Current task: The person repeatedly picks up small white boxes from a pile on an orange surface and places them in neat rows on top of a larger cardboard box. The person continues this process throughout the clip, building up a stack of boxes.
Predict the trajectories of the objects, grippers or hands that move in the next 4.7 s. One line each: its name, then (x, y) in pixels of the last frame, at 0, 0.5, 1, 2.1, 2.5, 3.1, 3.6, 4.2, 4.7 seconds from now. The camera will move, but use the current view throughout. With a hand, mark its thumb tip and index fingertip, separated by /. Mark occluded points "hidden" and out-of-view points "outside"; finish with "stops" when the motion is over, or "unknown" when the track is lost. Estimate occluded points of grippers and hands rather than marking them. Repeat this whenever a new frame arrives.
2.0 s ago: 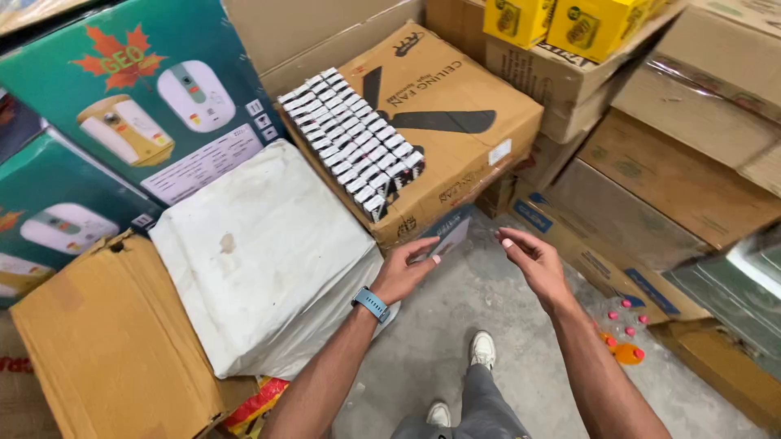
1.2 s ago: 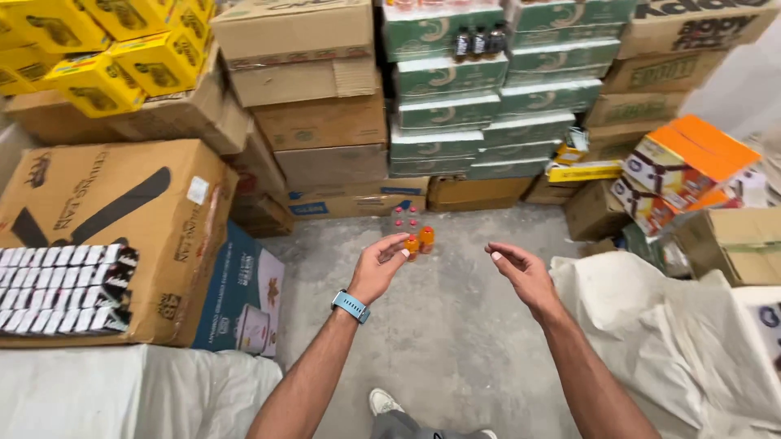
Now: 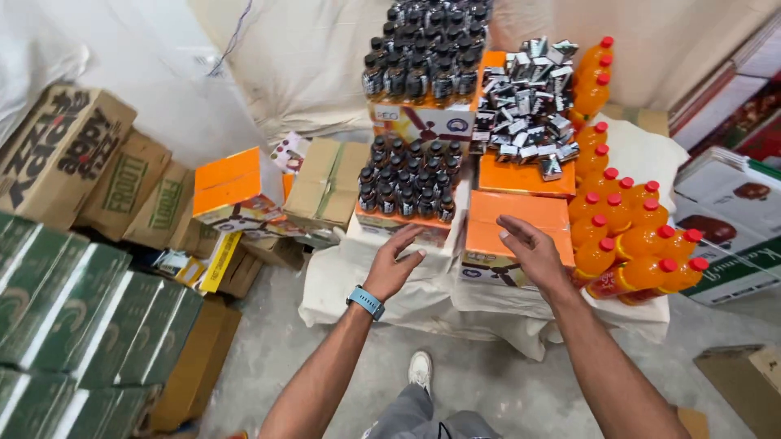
small black-and-white drink carton: (508, 151) (508, 151) (508, 151) (523, 156) (510, 139) (397, 203) (297, 383) outside outside
left hand: (425, 251)/(423, 226) (499, 203)/(501, 184) (516, 171)/(504, 161) (521, 151)/(506, 161) (508, 133)/(495, 146) (392, 202)/(386, 209) (290, 387)/(288, 385) outside outside
right hand: (501, 236)/(503, 216) (551, 207)/(557, 195) (528, 179)/(530, 169) (528, 165)/(534, 161) (516, 151)/(520, 132) (410, 211)/(398, 188) (315, 385)/(293, 363) outside outside

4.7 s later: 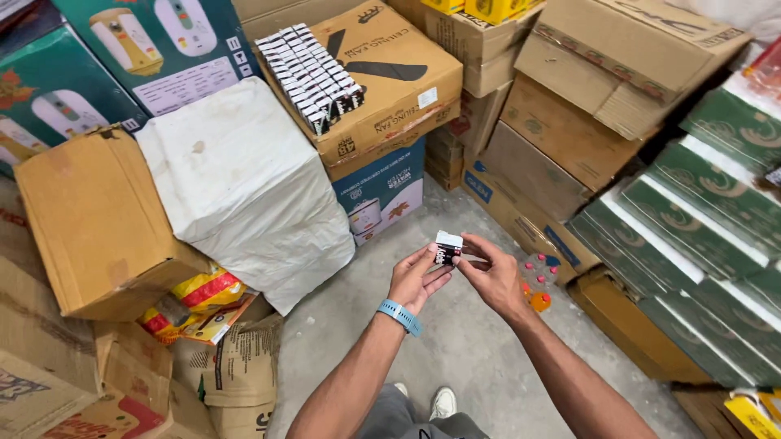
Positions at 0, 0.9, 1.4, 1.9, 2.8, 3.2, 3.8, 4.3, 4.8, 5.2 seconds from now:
small black-and-white drink carton: (448, 248) (348, 147) (334, 120) (331, 122) (332, 125) (332, 125) (332, 125) (332, 125) hidden hidden
left hand: (437, 241)/(439, 243) (339, 144)/(335, 152) (347, 140)/(337, 128) (350, 134)/(340, 131) (338, 130)/(339, 124) (340, 137)/(348, 119) (404, 178)/(431, 159) (502, 343)/(555, 334) outside outside
right hand: (456, 262)/(462, 234) (353, 156)/(354, 137) (341, 127)/(338, 115) (341, 122)/(339, 118) (360, 114)/(361, 105) (387, 141)/(390, 124) (461, 213)/(480, 196) outside/(605, 438) outside outside

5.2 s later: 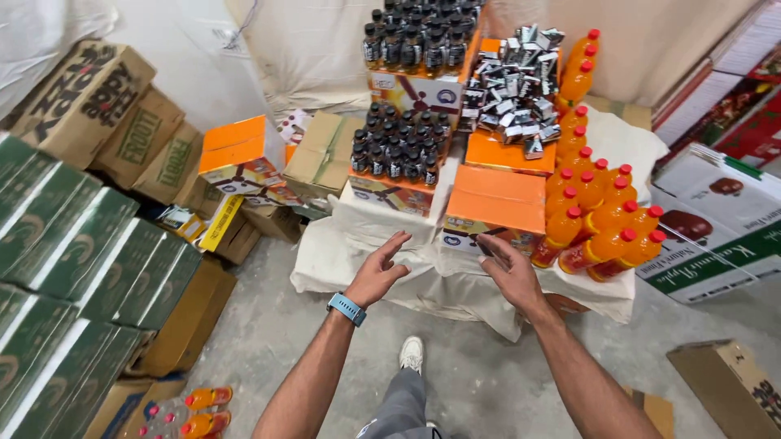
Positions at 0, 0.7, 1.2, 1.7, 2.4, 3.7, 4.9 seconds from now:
small black-and-white drink carton: (514, 132) (514, 132) (514, 132) (514, 132) (506, 145) (418, 123) outside
left hand: (408, 270)/(410, 234) (465, 192)/(474, 173) (503, 166)/(500, 152) (518, 137)/(502, 137) (502, 146)/(498, 143) (412, 126)/(405, 127) outside
right hand: (479, 262)/(478, 235) (521, 195)/(526, 181) (518, 160)/(526, 147) (515, 141)/(529, 131) (506, 154)/(512, 142) (427, 135)/(423, 114) outside

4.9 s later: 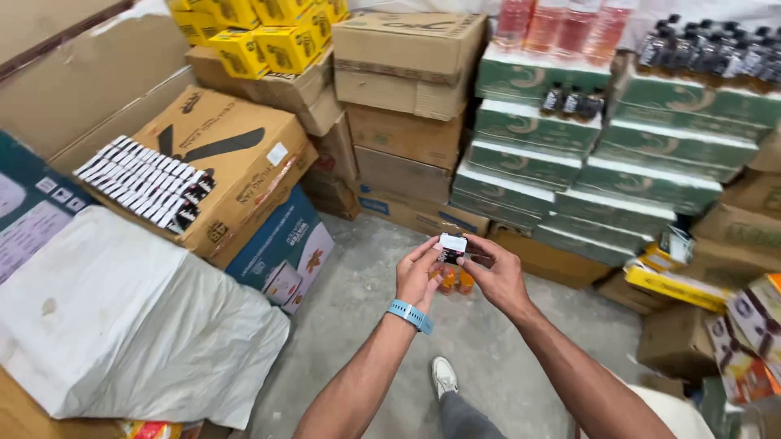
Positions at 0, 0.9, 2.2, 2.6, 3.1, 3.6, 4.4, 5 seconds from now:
small black-and-white drink carton: (453, 248) (275, 191) (187, 194) (188, 192) (188, 192) (188, 192) hidden hidden
left hand: (443, 247)/(439, 238) (277, 199)/(272, 202) (210, 204)/(203, 208) (208, 196)/(214, 197) (222, 152)/(219, 147) (265, 171)/(272, 162) (391, 246)/(419, 219) outside
right hand: (459, 263)/(464, 236) (288, 201)/(281, 183) (202, 200)/(199, 193) (215, 190)/(210, 187) (246, 151)/(245, 147) (311, 168)/(310, 157) (432, 257)/(454, 235) outside

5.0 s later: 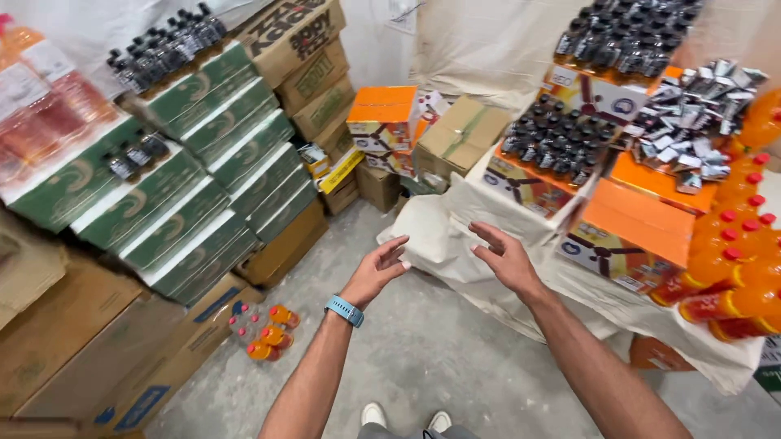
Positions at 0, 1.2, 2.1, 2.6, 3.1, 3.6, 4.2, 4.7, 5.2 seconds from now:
small black-and-white drink carton: (689, 183) (689, 183) (686, 187) (707, 168) (709, 147) (666, 125) (546, 134) (401, 204) (215, 335)
left hand: (411, 268)/(408, 238) (645, 173)/(656, 159) (674, 211)/(663, 204) (703, 183)/(696, 170) (695, 149)/(683, 151) (663, 120)/(650, 128) (542, 132)/(529, 140) (393, 205)/(385, 212) (206, 340)/(211, 341)
right hand: (472, 250)/(470, 222) (682, 202)/(701, 194) (680, 192)/(687, 197) (694, 187)/(701, 187) (703, 161)/(715, 150) (667, 145)/(670, 130) (550, 149)/(548, 132) (413, 216)/(402, 197) (238, 336)/(213, 323)

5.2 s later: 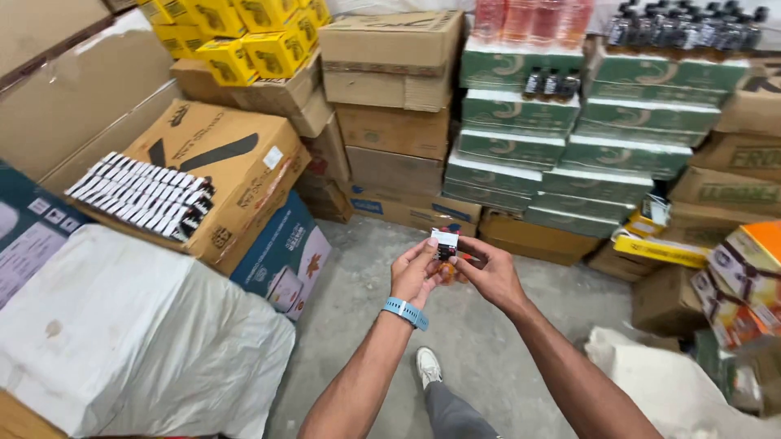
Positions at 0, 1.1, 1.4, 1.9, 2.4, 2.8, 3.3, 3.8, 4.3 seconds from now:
small black-and-white drink carton: (444, 244) (222, 201) (214, 193) stops
left hand: (438, 239)/(436, 241) (218, 200)/(220, 214) (215, 204)/(214, 215) (217, 191)/(223, 198) (217, 198)/(220, 203) (220, 199)/(218, 192) (205, 178)/(201, 160) (266, 204)/(276, 176) (381, 259)/(413, 229)
right hand: (450, 261)/(452, 236) (234, 205)/(224, 191) (224, 197)/(217, 185) (224, 198)/(214, 187) (221, 197)/(216, 189) (215, 168)/(209, 162) (245, 145)/(249, 130) (317, 188)/(329, 166) (458, 285)/(487, 263)

